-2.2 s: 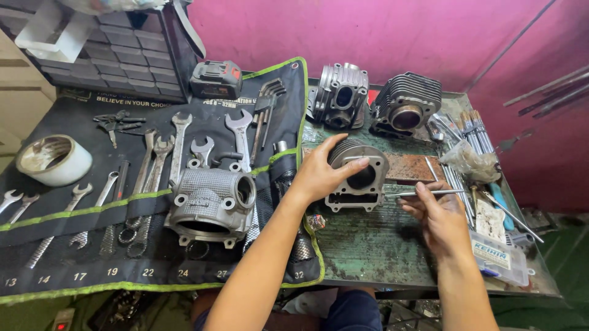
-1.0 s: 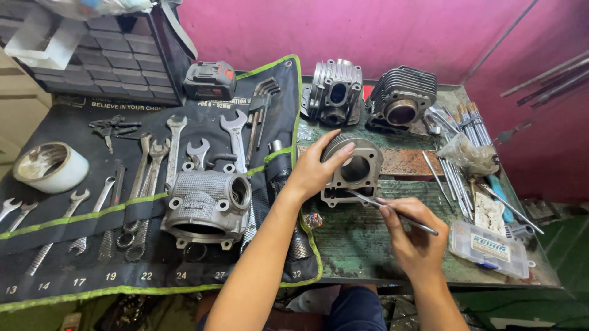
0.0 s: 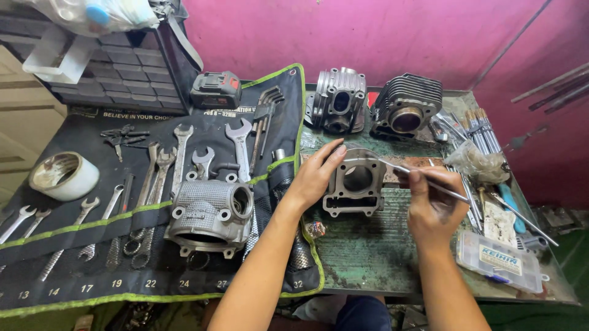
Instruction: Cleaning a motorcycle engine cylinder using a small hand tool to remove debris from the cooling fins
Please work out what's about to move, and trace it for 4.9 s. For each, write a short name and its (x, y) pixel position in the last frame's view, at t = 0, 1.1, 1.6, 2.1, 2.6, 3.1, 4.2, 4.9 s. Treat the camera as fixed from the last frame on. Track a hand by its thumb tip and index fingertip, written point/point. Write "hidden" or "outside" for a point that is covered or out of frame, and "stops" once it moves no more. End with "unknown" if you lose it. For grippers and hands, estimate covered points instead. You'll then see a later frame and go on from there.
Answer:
thin metal scraper tool: (419, 178) (436, 192) (398, 194) (420, 199) (393, 234) (383, 233) (384, 215) (381, 217)
right hand: (416, 171)/(425, 178) (433, 183)/(443, 189) (384, 186)/(387, 189) (415, 190)/(421, 199) (384, 236)/(386, 232) (373, 236)/(375, 231) (367, 210)/(373, 212) (367, 205)/(365, 205)

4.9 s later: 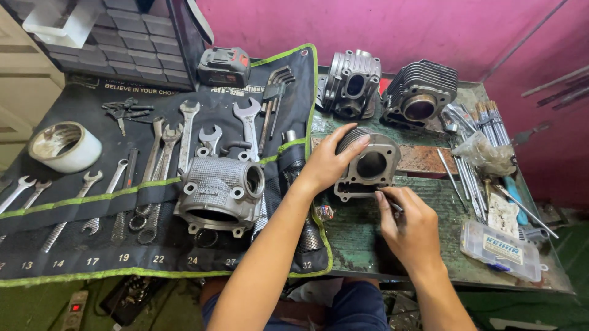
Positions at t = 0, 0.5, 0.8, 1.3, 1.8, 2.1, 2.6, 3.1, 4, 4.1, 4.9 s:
small finned engine cylinder: (367, 164) (366, 164) (367, 166) (366, 165) (368, 166) (368, 167) (377, 172) (370, 152) (369, 166) (368, 164) (351, 148)
thin metal scraper tool: (394, 205) (385, 202) (391, 207) (396, 232) (394, 227) (400, 212) (431, 222) (442, 231) (453, 230) (454, 229) (459, 227)
left hand: (369, 140)/(360, 123) (365, 142)/(358, 126) (367, 144)/(359, 126) (367, 143)/(358, 126) (368, 145)/(358, 126) (369, 148)/(358, 128) (387, 166)/(365, 130) (392, 165)/(356, 126) (398, 173)/(378, 122) (398, 168)/(389, 129) (372, 134)/(345, 106)
right hand: (379, 192)/(378, 193) (379, 201)/(376, 201) (386, 207)/(384, 208) (398, 237)/(396, 232) (392, 232)/(390, 225) (399, 220)/(400, 212) (438, 229)/(438, 223) (446, 235)/(446, 229) (458, 232)/(457, 227) (460, 232)/(459, 228) (465, 229)/(464, 226)

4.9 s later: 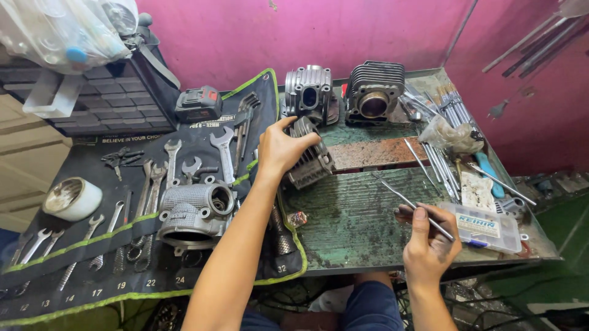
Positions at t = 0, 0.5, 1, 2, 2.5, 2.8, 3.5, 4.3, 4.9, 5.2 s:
small finned engine cylinder: (306, 154) (320, 177) (321, 176) (329, 169) (329, 175) (323, 174) stops
thin metal scraper tool: (417, 210) (416, 213) (415, 212) (413, 211) (418, 215) (405, 207) (364, 159) (363, 171) (370, 158) (397, 152)
left hand: (317, 139)/(296, 118) (327, 151)/(306, 140) (327, 140)/(307, 147) (320, 187)/(317, 146) (330, 196)/(311, 154) (325, 195)/(305, 149) (319, 201)/(308, 149) (319, 200)/(308, 149) (320, 203)/(307, 151) (325, 198)/(307, 152)
right hand: (422, 210)/(421, 208) (421, 214)/(421, 211) (419, 213)/(420, 209) (410, 212)/(417, 209) (424, 219)/(432, 218) (408, 210)/(416, 204) (364, 156)/(364, 155) (356, 168)/(359, 167) (364, 154)/(368, 154) (393, 146)/(399, 146)

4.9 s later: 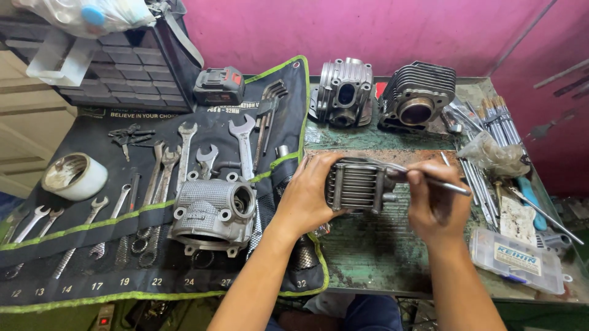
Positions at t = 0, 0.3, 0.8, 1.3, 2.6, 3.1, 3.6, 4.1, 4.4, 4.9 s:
small finned engine cylinder: (358, 186) (360, 187) (358, 186) (358, 185) (352, 173) stops
thin metal scraper tool: (419, 176) (454, 173) (414, 191) (409, 192) (395, 247) (390, 247) (408, 237) (424, 247) (443, 226) (440, 216)
left hand: (348, 214)/(343, 156) (357, 210)/(344, 157) (347, 213)/(344, 156) (347, 213)/(345, 156) (350, 199)/(332, 155) stops
right hand: (412, 170)/(417, 170) (451, 167)/(455, 166) (404, 186)/(408, 186) (399, 186)/(399, 186) (392, 258)/(393, 247) (391, 260)/(388, 247) (410, 247)/(410, 235) (420, 252)/(424, 242) (447, 228)/(446, 221) (446, 218)/(444, 214)

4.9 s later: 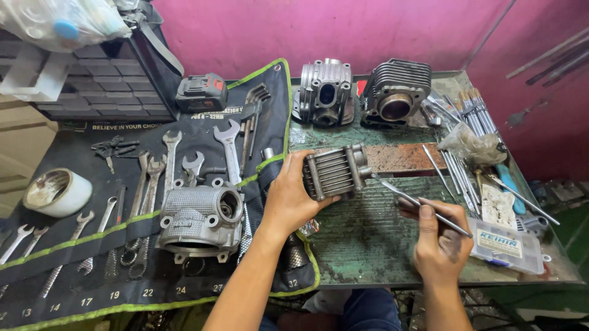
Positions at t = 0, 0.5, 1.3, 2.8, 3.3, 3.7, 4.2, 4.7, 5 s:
thin metal scraper tool: (423, 207) (423, 207) (422, 199) (424, 205) (428, 204) (437, 206) (413, 187) (409, 196) (413, 193)
right hand: (429, 209)/(427, 204) (427, 208)/(423, 205) (430, 198)/(428, 199) (431, 210)/(433, 207) (431, 202)/(429, 202) (451, 210)/(449, 206) (409, 185)/(412, 183) (406, 199)/(410, 192) (415, 198)/(419, 189)

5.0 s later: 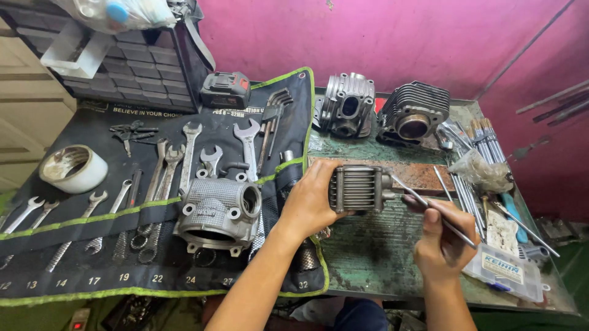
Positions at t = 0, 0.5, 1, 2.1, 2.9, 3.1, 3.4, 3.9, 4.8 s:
thin metal scraper tool: (431, 210) (434, 229) (400, 241) (426, 239) (415, 246) (411, 241) (401, 235) (399, 241) (386, 237)
left hand: (358, 212)/(343, 164) (356, 211)/(342, 164) (355, 210)/(339, 164) (364, 208)/(369, 162) (353, 205)/(346, 158) (350, 210)/(345, 160) (350, 210)/(346, 160) (349, 212)/(344, 162) (340, 211)/(345, 165)
right hand: (433, 214)/(436, 206) (435, 230)/(438, 227) (398, 250)/(402, 242) (425, 243)/(426, 235) (418, 258)/(418, 248) (413, 248)/(412, 239) (402, 240)/(404, 234) (400, 251)/(400, 240) (385, 245)/(385, 236)

